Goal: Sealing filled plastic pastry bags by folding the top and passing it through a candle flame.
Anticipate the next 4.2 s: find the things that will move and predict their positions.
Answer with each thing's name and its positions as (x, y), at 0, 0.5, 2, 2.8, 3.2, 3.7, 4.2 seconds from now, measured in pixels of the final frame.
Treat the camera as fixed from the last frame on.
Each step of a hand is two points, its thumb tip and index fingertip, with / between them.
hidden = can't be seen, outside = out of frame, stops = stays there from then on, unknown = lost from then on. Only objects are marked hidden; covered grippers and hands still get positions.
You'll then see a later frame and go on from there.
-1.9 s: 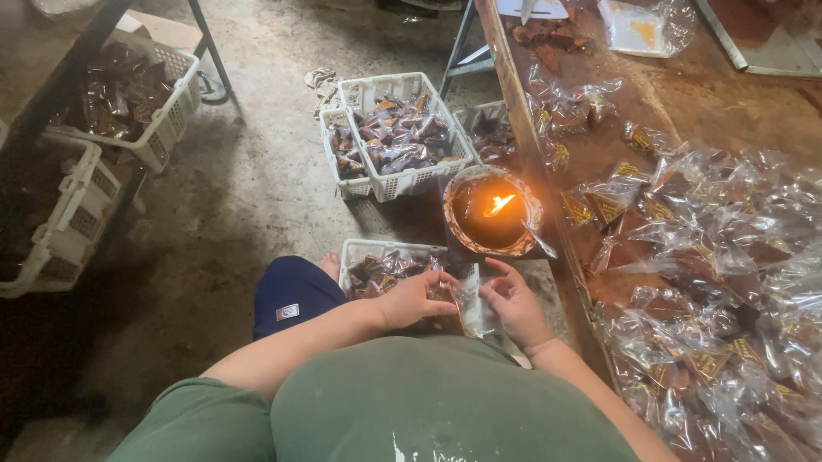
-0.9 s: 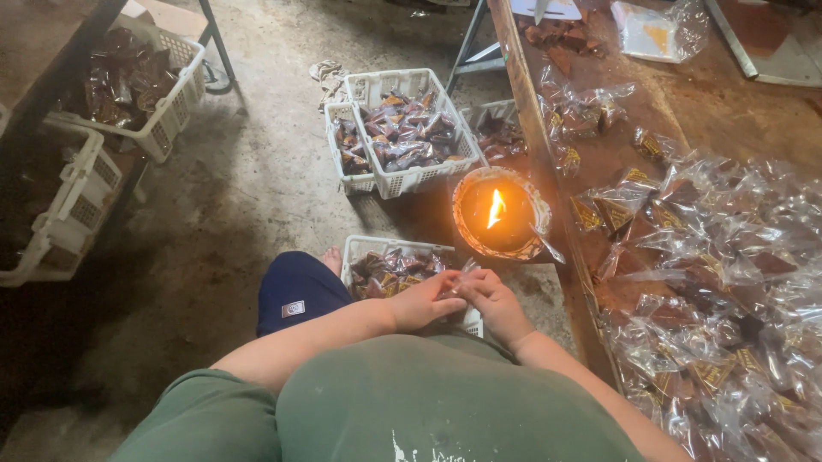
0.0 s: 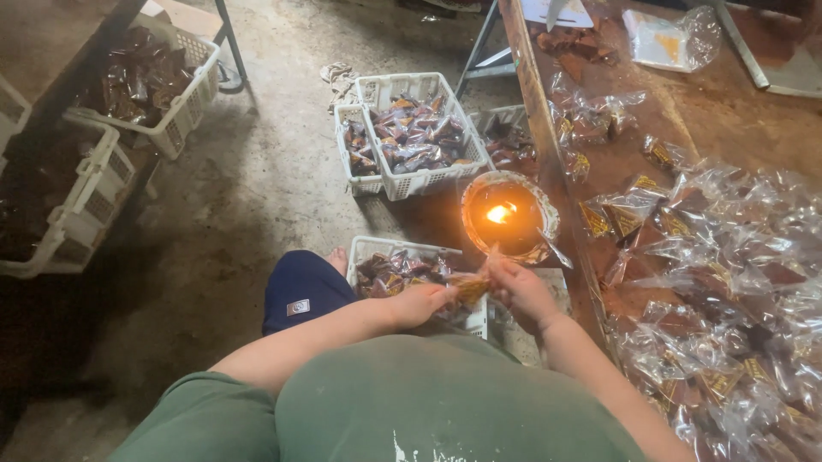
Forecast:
clear bag with triangular brown pastry: (471, 286) (446, 297) hidden hidden hidden hidden hidden
clear bag with triangular brown pastry: (635, 266) (644, 275) (466, 292) (477, 269) (467, 307) (467, 303) hidden
left hand: (457, 291)/(454, 306) (448, 282)/(435, 267) (474, 317)/(467, 301) (460, 302)/(454, 310) (463, 294)/(467, 281) (460, 294)/(457, 285) (458, 296)/(459, 289)
right hand: (481, 259)/(480, 271) (604, 278)/(603, 256) (511, 269)/(508, 267) (496, 255)/(487, 265) (511, 293)/(504, 297) (608, 331)/(620, 315) (627, 310)/(649, 326)

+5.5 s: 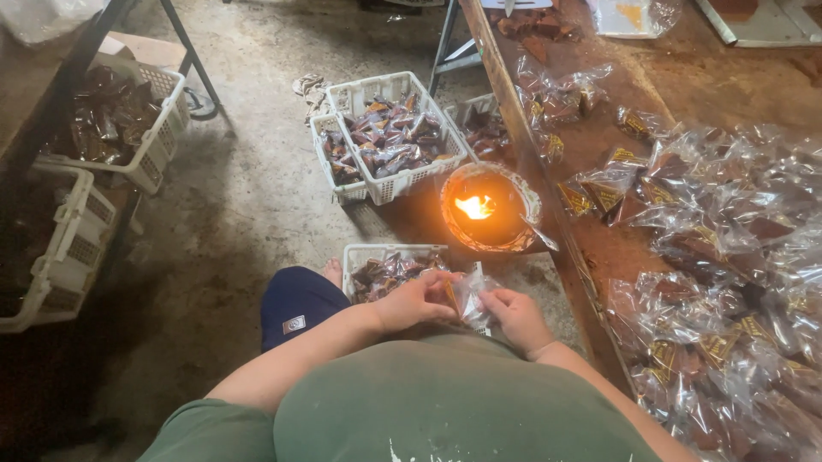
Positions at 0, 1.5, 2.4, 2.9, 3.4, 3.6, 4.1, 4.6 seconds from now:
clear bag with triangular brown pastry: (469, 296) (462, 291) (464, 310) (432, 303) (432, 303) (432, 303) hidden hidden
clear bag with triangular brown pastry: hidden hidden (659, 294) (659, 294) (659, 294) (665, 297) (487, 286) (478, 298)
left hand: (455, 314)/(459, 275) (457, 320)/(458, 302) (456, 301)/(467, 287) (410, 280)/(403, 260) (389, 295)/(386, 281) (393, 282)/(395, 274) (487, 270)/(482, 262) (484, 288)/(477, 275)
right hand: (479, 294)/(480, 312) (467, 270)/(462, 271) (476, 293)/(469, 301) (620, 292)/(633, 281) (638, 298)/(637, 296) (675, 288)/(673, 288) (521, 276)/(526, 264) (501, 286)/(498, 273)

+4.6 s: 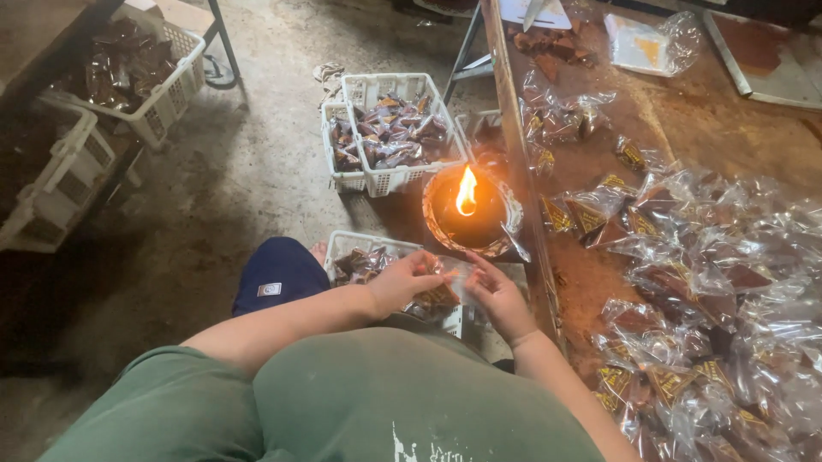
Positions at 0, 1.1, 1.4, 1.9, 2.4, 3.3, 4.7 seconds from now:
clear bag with triangular brown pastry: (439, 290) (453, 242) (454, 242) (453, 288) (416, 286) hidden hidden
bunch of clear bagged pastries: (670, 246) (670, 246) (670, 246) (670, 246) (670, 246) (637, 252) (606, 234)
left hand: (444, 279)/(440, 266) (469, 260)/(465, 261) (468, 248)/(467, 257) (459, 279)/(451, 255) (356, 252)/(365, 241) (312, 267)/(280, 240) (447, 281)/(444, 264)
right hand: (461, 280)/(461, 267) (529, 252)/(520, 242) (508, 253)/(498, 247) (465, 277)/(467, 293) (550, 256)/(558, 244) (647, 289)/(657, 284) (489, 277)/(485, 277)

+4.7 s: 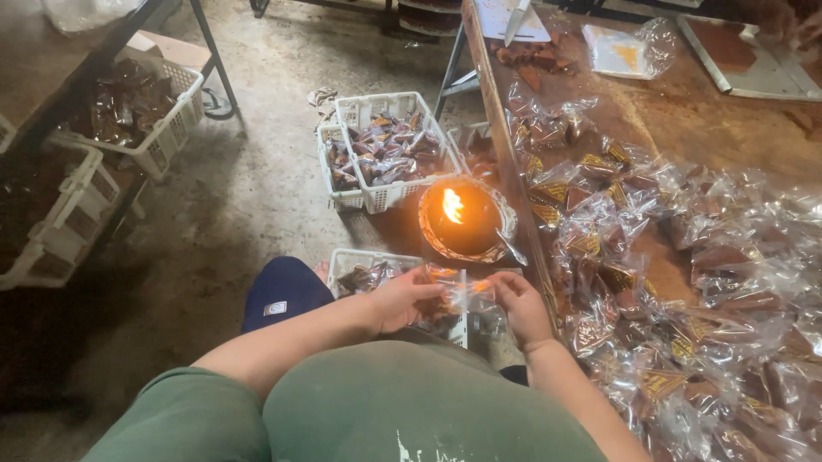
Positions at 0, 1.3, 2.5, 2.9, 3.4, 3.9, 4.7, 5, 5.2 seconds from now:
clear bag with triangular brown pastry: (452, 296) (452, 307) (454, 250) (470, 272) (456, 305) (446, 312) hidden hidden hidden
clear bag with triangular brown pastry: hidden hidden hidden hidden (596, 281) (596, 274) (471, 300) (462, 292) (460, 306)
left hand: (449, 292)/(445, 277) (452, 289)/(447, 293) (464, 250)/(467, 269) (474, 286)/(471, 292) (467, 302)/(463, 283) (441, 288)/(427, 279) (456, 296)/(451, 288) (451, 288)/(449, 267) (454, 294)/(454, 280)
right hand: (489, 286)/(485, 286) (482, 291)/(507, 252) (530, 262)/(522, 255) (498, 270)/(491, 267) (473, 285)/(471, 296) (583, 276)/(584, 276) (514, 273)/(516, 255) (485, 286)/(490, 296) (485, 288)/(476, 278)

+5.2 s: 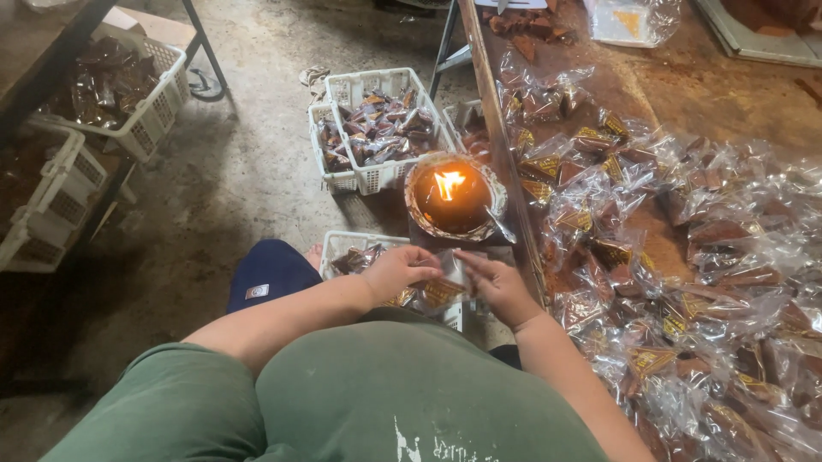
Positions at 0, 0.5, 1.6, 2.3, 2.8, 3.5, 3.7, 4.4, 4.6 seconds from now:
clear bag with triangular brown pastry: (442, 285) (444, 280) (444, 229) (450, 263) (425, 281) hidden hidden hidden hidden
clear bag with triangular brown pastry: hidden hidden hidden (571, 255) (565, 248) (443, 261) (434, 269) (451, 277) (446, 282)
left hand: (437, 274)/(438, 259) (438, 264)/(434, 265) (447, 239)/(452, 248) (447, 274)/(441, 244) (424, 266)/(406, 253) (438, 269)/(434, 250) (446, 268)/(442, 257) (443, 266)/(440, 256) (440, 262)/(434, 267)
right hand: (468, 266)/(460, 257) (471, 263)/(466, 254) (518, 237)/(509, 230) (469, 259)/(470, 277) (535, 246)/(550, 243) (474, 260)/(474, 261) (457, 273)/(452, 268) (490, 252)/(519, 215) (481, 256)/(477, 239)

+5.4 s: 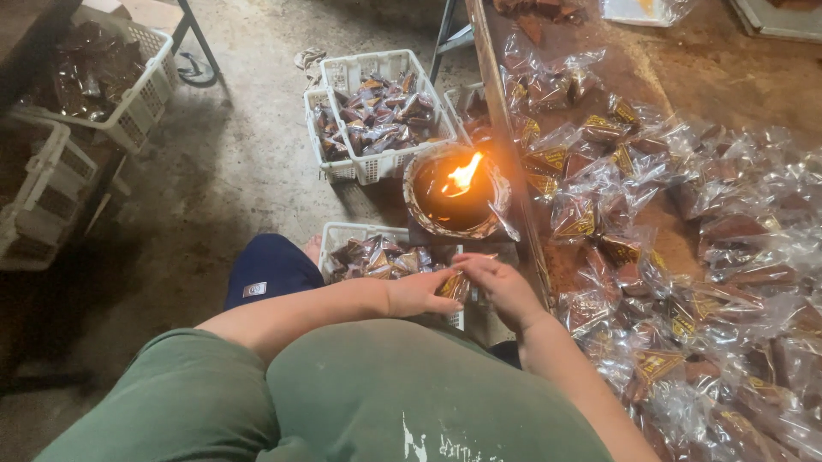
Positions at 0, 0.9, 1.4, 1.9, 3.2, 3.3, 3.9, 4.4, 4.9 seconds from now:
clear bag with triangular brown pastry: (452, 286) (466, 268) (432, 283) (422, 290) hidden hidden hidden hidden hidden
clear bag with triangular brown pastry: (596, 271) (596, 271) (596, 271) (593, 257) (434, 271) (442, 278) (446, 282) (454, 274) (434, 228)
left hand: (460, 310)/(460, 277) (462, 286)/(461, 267) (440, 273)/(430, 244) (433, 281)/(431, 269) (432, 255)/(425, 255) (438, 261)/(431, 261) (454, 303)/(453, 265) (454, 296)/(447, 282) (435, 219)/(443, 238)
right hand: (471, 259)/(460, 256) (484, 251)/(478, 247) (507, 246)/(515, 248) (582, 260)/(589, 234) (459, 273)/(463, 245) (459, 273)/(466, 234) (462, 265)/(466, 277) (507, 241)/(498, 237) (511, 240)/(505, 232)

